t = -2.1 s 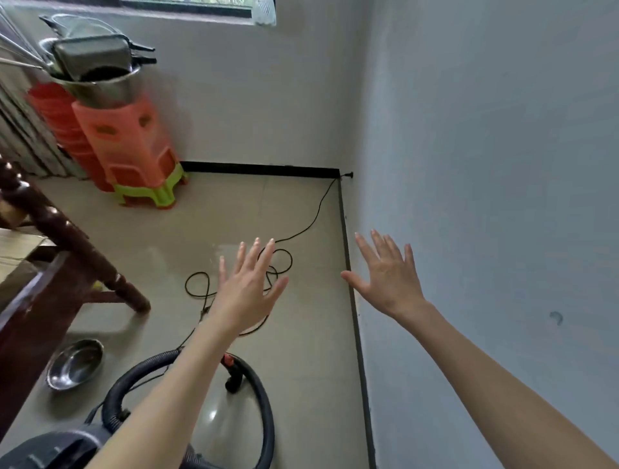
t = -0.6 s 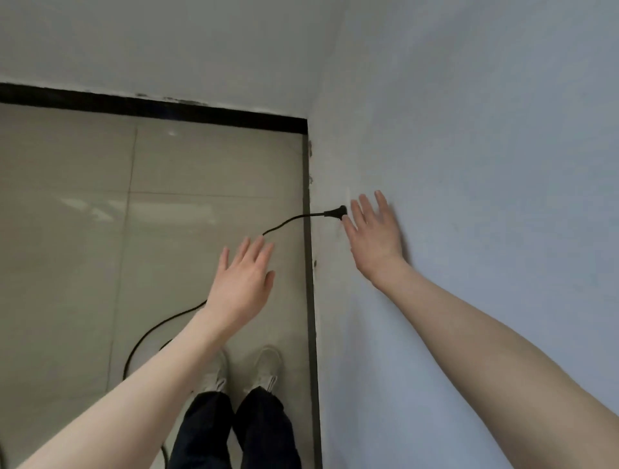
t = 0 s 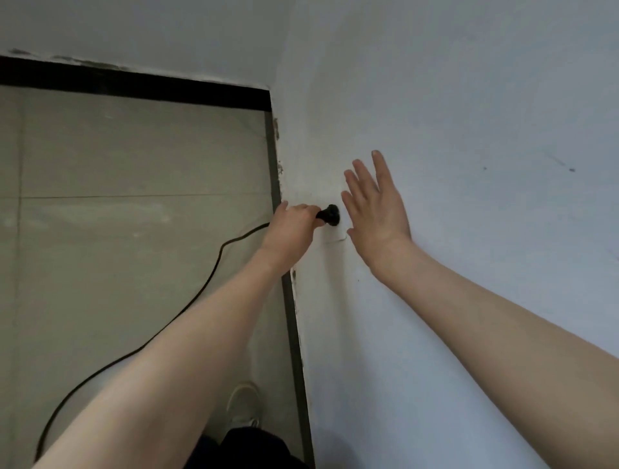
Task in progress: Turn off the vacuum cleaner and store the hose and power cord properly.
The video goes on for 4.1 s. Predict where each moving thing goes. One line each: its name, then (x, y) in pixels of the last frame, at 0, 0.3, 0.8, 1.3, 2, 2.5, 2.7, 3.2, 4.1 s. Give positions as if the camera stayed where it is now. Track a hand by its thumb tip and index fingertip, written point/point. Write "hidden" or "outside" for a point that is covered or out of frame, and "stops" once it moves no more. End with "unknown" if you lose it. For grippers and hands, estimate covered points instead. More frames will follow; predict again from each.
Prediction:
black power cord with plug: (227, 244) (226, 248) (141, 254) outside outside hidden hidden hidden hidden
left hand: (320, 214)/(315, 217) (309, 216)/(312, 214) (136, 311)/(134, 296) unknown
right hand: (350, 236)/(337, 185) (348, 237)/(337, 187) (263, 302)/(259, 265) outside unknown

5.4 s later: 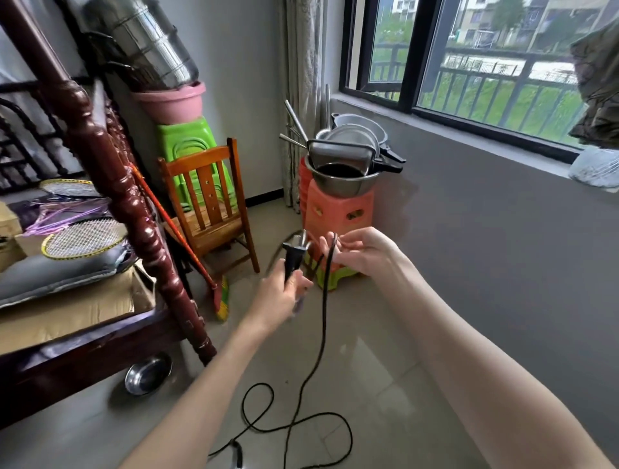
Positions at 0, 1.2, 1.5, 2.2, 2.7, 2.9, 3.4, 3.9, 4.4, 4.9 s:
black power cord with plug: (314, 276) (256, 237) (280, 262) (297, 258) (255, 197) (194, 238) (221, 337) (142, 328) outside outside
left hand: (297, 267)/(301, 269) (236, 189)/(244, 201) (270, 255)/(271, 265) (289, 237)/(291, 239) (223, 158)/(234, 162) (188, 213)/(195, 221) (214, 339)/(234, 340) (110, 300)/(125, 308) outside outside
right hand: (336, 244)/(332, 232) (353, 300)/(363, 300) (350, 262)/(346, 256) (336, 258)/(335, 263) (311, 319)/(320, 328) (320, 312)/(338, 311) (227, 270)/(222, 261) (215, 386)/(210, 373) (203, 403)/(221, 411) (7, 368)/(5, 369)

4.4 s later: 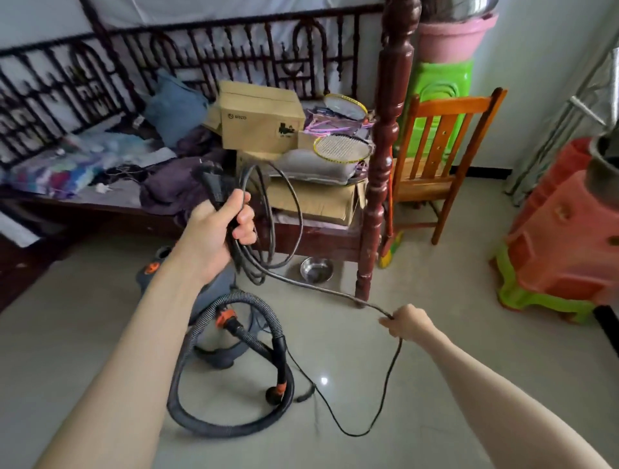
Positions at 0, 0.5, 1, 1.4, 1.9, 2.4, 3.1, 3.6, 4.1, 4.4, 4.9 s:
black power cord with plug: (261, 227) (277, 286) (251, 243) (214, 201) (213, 283) (215, 268) (153, 234) (220, 255) (199, 232) (184, 230) (179, 251)
left hand: (241, 192)/(250, 201) (270, 279)/(287, 290) (238, 213)/(245, 229) (148, 160)/(161, 176) (220, 280)/(231, 296) (209, 242)/(206, 258) (133, 201)/(129, 214) (206, 244)/(219, 251) (191, 222)/(186, 234) (170, 216)/(172, 221) (166, 247)/(164, 255)
right hand: (381, 319)/(395, 336) (304, 214)/(308, 213) (304, 289)/(299, 287) (303, 307)/(307, 321) (278, 237)/(275, 231) (272, 251)/(260, 258) (296, 279)/(304, 285) (237, 217)/(231, 220) (217, 207)/(216, 211) (200, 220)/(206, 211) (169, 257)/(184, 254)

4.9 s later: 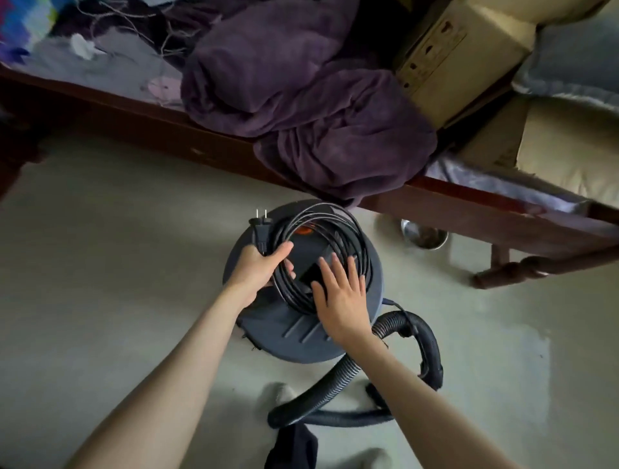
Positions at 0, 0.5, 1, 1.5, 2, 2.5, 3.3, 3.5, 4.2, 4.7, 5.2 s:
black power cord with plug: (319, 253) (319, 256) (332, 260) (416, 320) (569, 393) outside outside outside outside outside outside
gray canister vacuum cleaner with hose: (302, 282) (307, 281) (306, 282) (374, 331) (501, 395) (612, 434) outside outside outside outside outside
left hand: (290, 241)/(288, 258) (282, 250)/(269, 218) (295, 250)/(298, 224) (377, 311)/(381, 278) (533, 393)/(514, 354) outside outside outside outside outside outside
right hand: (312, 277)/(320, 253) (297, 276)/(318, 249) (313, 276)/(327, 261) (402, 338)/(408, 316) (563, 409)/(542, 379) outside outside outside outside outside outside

